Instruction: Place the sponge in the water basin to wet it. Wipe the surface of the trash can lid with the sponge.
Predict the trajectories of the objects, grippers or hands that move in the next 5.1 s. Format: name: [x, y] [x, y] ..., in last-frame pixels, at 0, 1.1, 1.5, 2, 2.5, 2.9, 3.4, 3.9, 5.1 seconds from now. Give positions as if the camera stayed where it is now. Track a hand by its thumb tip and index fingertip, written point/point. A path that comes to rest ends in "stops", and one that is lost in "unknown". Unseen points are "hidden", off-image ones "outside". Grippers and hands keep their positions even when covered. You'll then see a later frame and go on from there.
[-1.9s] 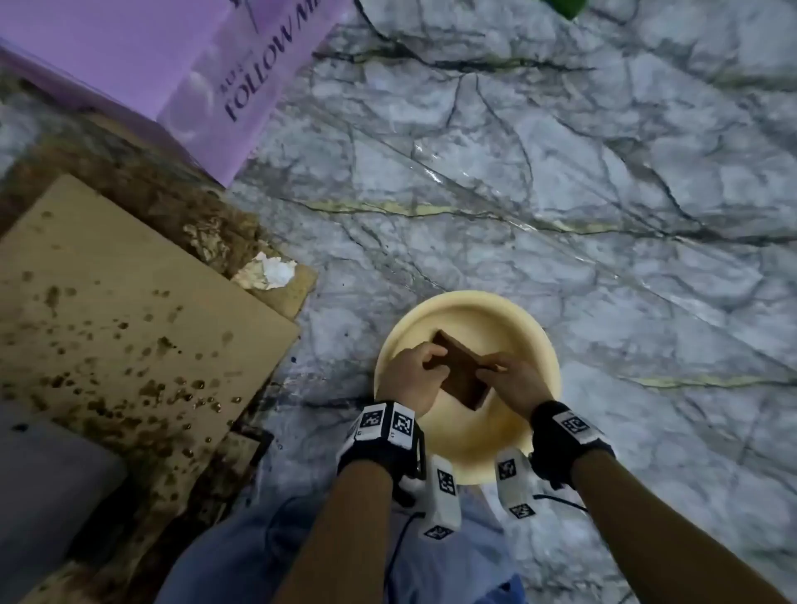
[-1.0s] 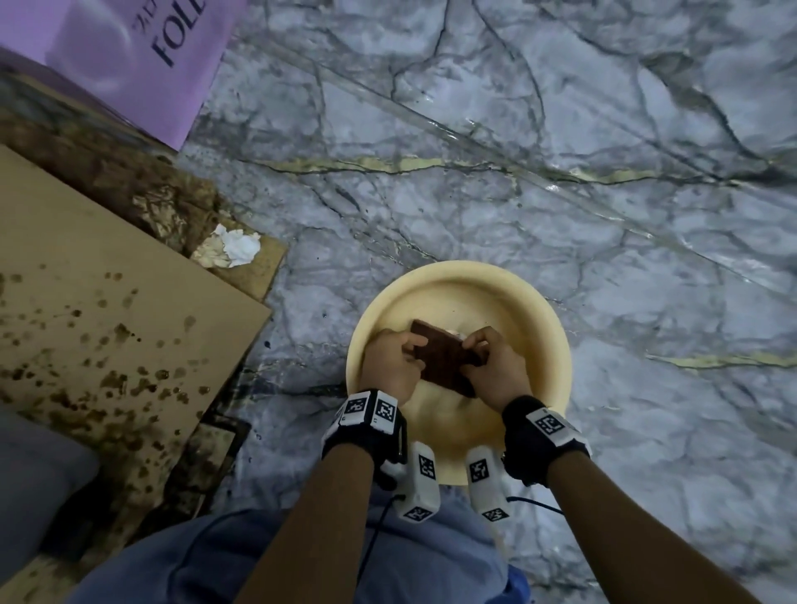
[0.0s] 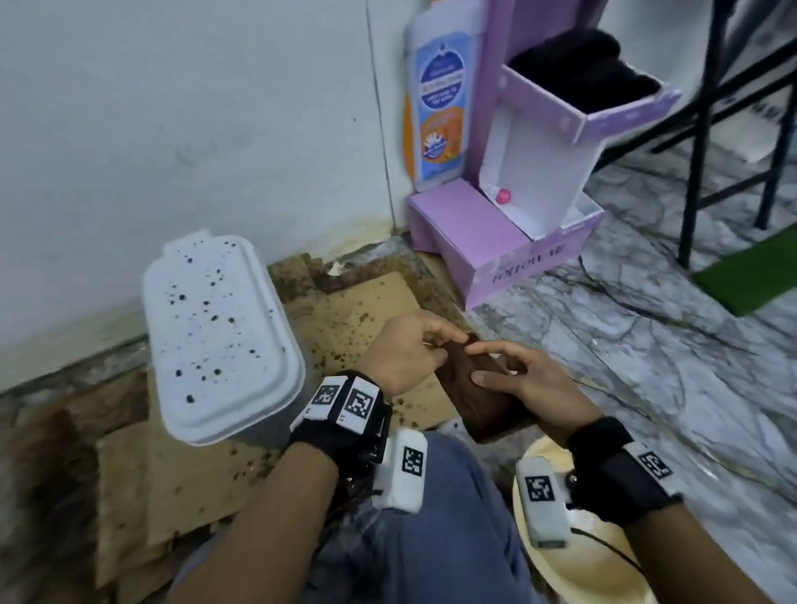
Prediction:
brown rectangular sponge pad: [481, 391] [248, 353] [246, 326] [250, 330] [254, 350] [249, 341] [239, 314] [241, 326] [234, 286]
left hand: [437, 357]/[464, 343] [165, 355]/[148, 342] [158, 364]/[152, 350] [161, 364]/[156, 351] [164, 363]/[157, 352] [165, 362]/[157, 348] [161, 351]/[148, 334] [163, 354]/[150, 335] [151, 350]/[140, 329]
right hand: [473, 378]/[467, 353] [230, 361]/[226, 322] [226, 328]/[225, 291] [230, 333]/[228, 293] [232, 354]/[228, 312] [227, 345]/[224, 303] [218, 319]/[214, 278] [221, 332]/[218, 289] [217, 293]/[214, 258]

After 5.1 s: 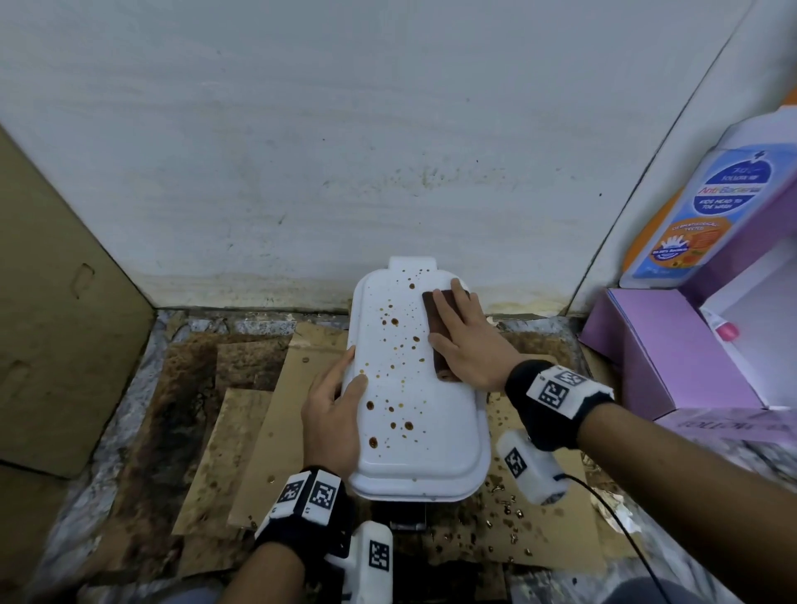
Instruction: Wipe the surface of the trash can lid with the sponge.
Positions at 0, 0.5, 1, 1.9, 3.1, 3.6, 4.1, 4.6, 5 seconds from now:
brown rectangular sponge pad: [448, 333] [443, 300] [445, 308] [436, 295] [437, 363] [433, 369] [414, 387] [406, 429] [384, 409]
left hand: [362, 372]/[356, 342] [360, 374]/[354, 343] [359, 374]/[352, 343] [360, 373]/[354, 343] [358, 371]/[353, 345] [361, 373]/[356, 346] [366, 374]/[362, 345] [347, 373]/[350, 356] [347, 395]/[354, 373]
right hand: [433, 334]/[438, 294] [431, 300]/[433, 269] [430, 305]/[431, 267] [422, 291]/[421, 255] [414, 364]/[416, 319] [412, 366]/[416, 320] [387, 391]/[393, 337] [387, 441]/[382, 377] [359, 426]/[361, 362]

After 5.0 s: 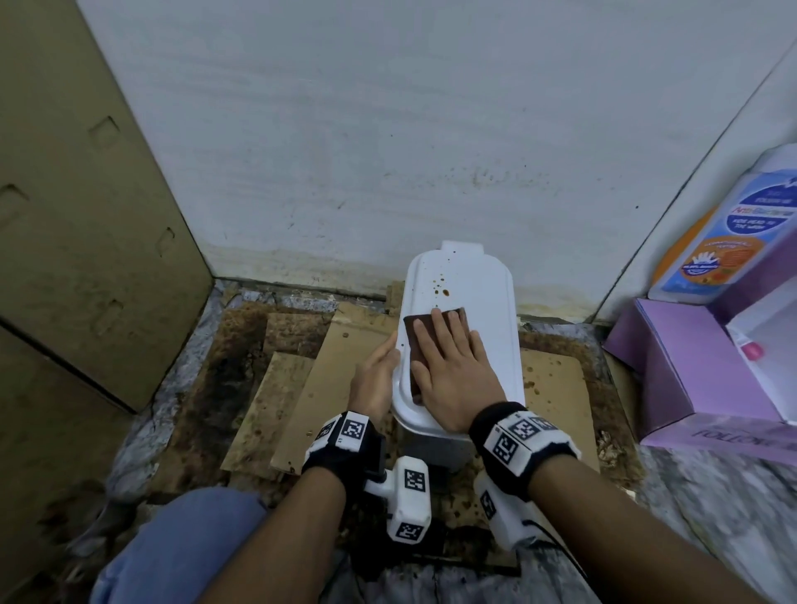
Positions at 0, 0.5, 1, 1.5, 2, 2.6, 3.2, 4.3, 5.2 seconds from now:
brown rectangular sponge pad: [438, 355] [438, 346] [435, 336] [442, 321] [449, 314] [456, 307] [461, 310] [459, 317] [466, 279]
left hand: [402, 347]/[406, 333] [400, 358]/[400, 339] [399, 357]/[400, 339] [411, 312]/[409, 297] [415, 320]/[408, 307] [422, 340]/[407, 321] [422, 343]/[407, 323] [419, 345]/[404, 327] [419, 348]/[404, 329]
right hand: [420, 362]/[419, 318] [415, 347]/[421, 309] [416, 342]/[416, 303] [432, 331]/[420, 294] [438, 330]/[427, 289] [441, 325]/[433, 284] [445, 322]/[441, 280] [442, 332]/[440, 289] [446, 286]/[450, 250]

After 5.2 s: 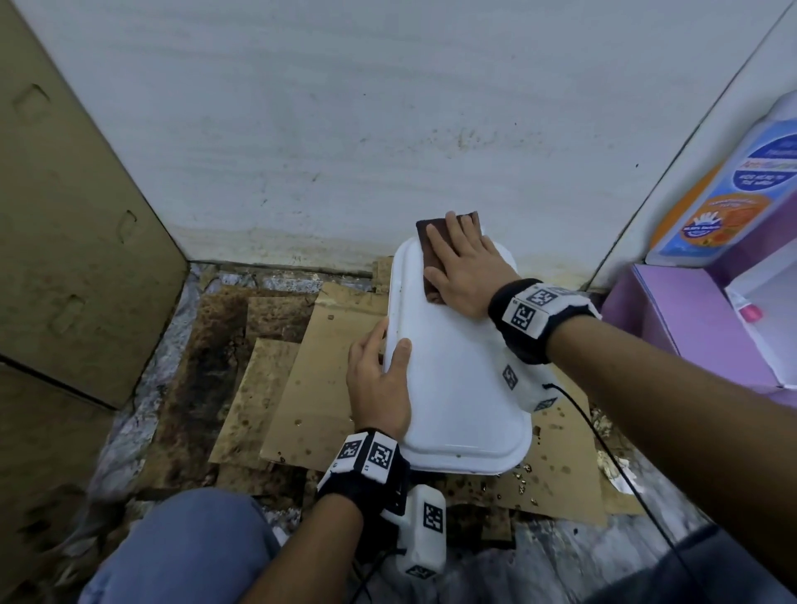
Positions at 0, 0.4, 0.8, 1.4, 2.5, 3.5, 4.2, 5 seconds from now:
brown rectangular sponge pad: [451, 258] [461, 355] [481, 367] [478, 396] [491, 399] [483, 398] [444, 385] [436, 383]
left hand: [401, 338]/[385, 316] [401, 326]/[388, 310] [402, 313]/[389, 299] [384, 365]/[384, 350] [398, 368]/[386, 348] [399, 369]/[386, 350] [408, 373]/[385, 349] [378, 354]/[393, 362]
right hand: [429, 267]/[432, 226] [443, 373]/[435, 322] [487, 383]/[467, 354] [470, 419]/[461, 373] [483, 437]/[475, 376] [465, 428]/[468, 369] [427, 412]/[430, 359] [409, 406]/[420, 348]

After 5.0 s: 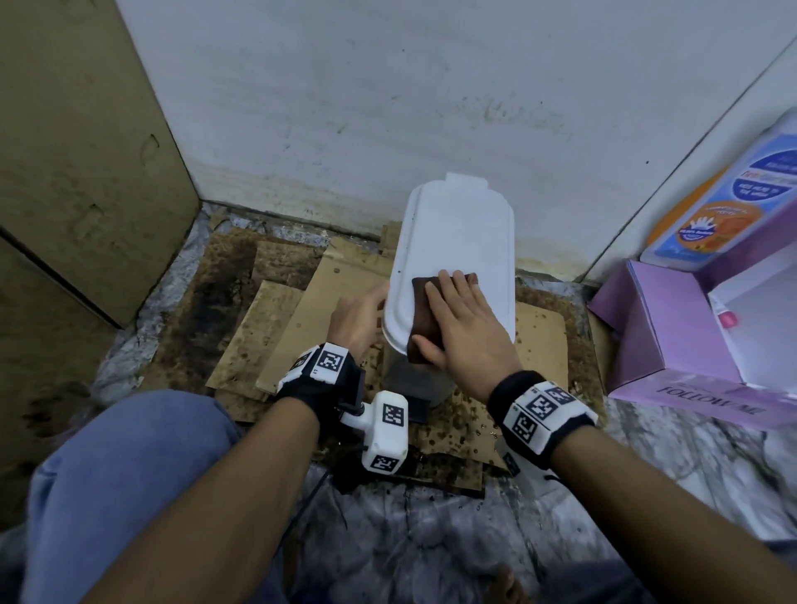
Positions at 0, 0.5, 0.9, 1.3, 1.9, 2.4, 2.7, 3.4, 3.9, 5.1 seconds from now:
brown rectangular sponge pad: [442, 315] [416, 273] [412, 282] [412, 280] [419, 263] [426, 235] [428, 246] [422, 243] [413, 234] [423, 227]
left hand: [393, 282]/[404, 295] [365, 284]/[393, 290] [363, 271]/[394, 278] [365, 270]/[397, 276] [394, 287]/[399, 277] [399, 296]/[403, 282] [403, 300]/[409, 286] [396, 298]/[406, 285] [392, 297]/[407, 284] [411, 265]/[410, 256]
right hand: [416, 331]/[432, 284] [390, 280]/[406, 237] [390, 299]/[400, 280] [390, 302]/[402, 287] [396, 282]/[404, 239] [406, 256]/[410, 214] [407, 270]/[413, 224] [402, 266]/[403, 223] [401, 249]/[397, 242] [405, 241]/[408, 210]

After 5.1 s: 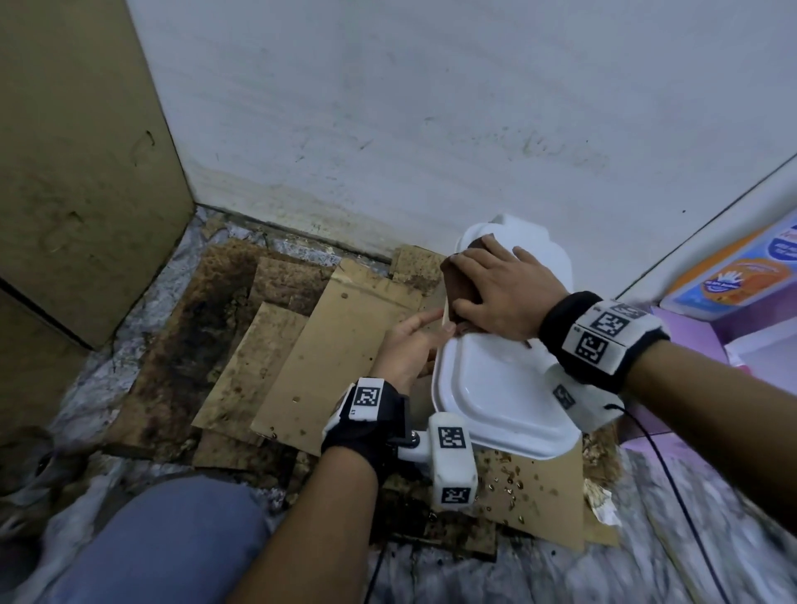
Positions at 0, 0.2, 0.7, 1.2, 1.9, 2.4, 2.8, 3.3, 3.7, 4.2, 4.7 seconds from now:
brown rectangular sponge pad: [471, 281] [482, 292] [490, 300] [491, 283] [470, 286] [477, 267] [473, 281] [477, 284] [480, 268] [542, 363] [554, 369]
left hand: [454, 323]/[450, 310] [468, 345]/[458, 313] [474, 367]/[463, 319] [467, 367]/[459, 325] [446, 369]/[438, 329] [449, 367]/[446, 330] [448, 358]/[442, 330] [449, 363]/[444, 334] [443, 358]/[438, 332] [438, 353]/[437, 326] [478, 331]/[465, 290]
right hand: [453, 299]/[452, 258] [472, 310]/[468, 276] [479, 325]/[476, 289] [477, 304]/[474, 261] [458, 311]/[443, 276] [469, 284]/[458, 270] [464, 295]/[463, 291] [477, 290]/[460, 282] [489, 276]/[467, 260] [533, 380]/[525, 339] [537, 376]/[552, 328]

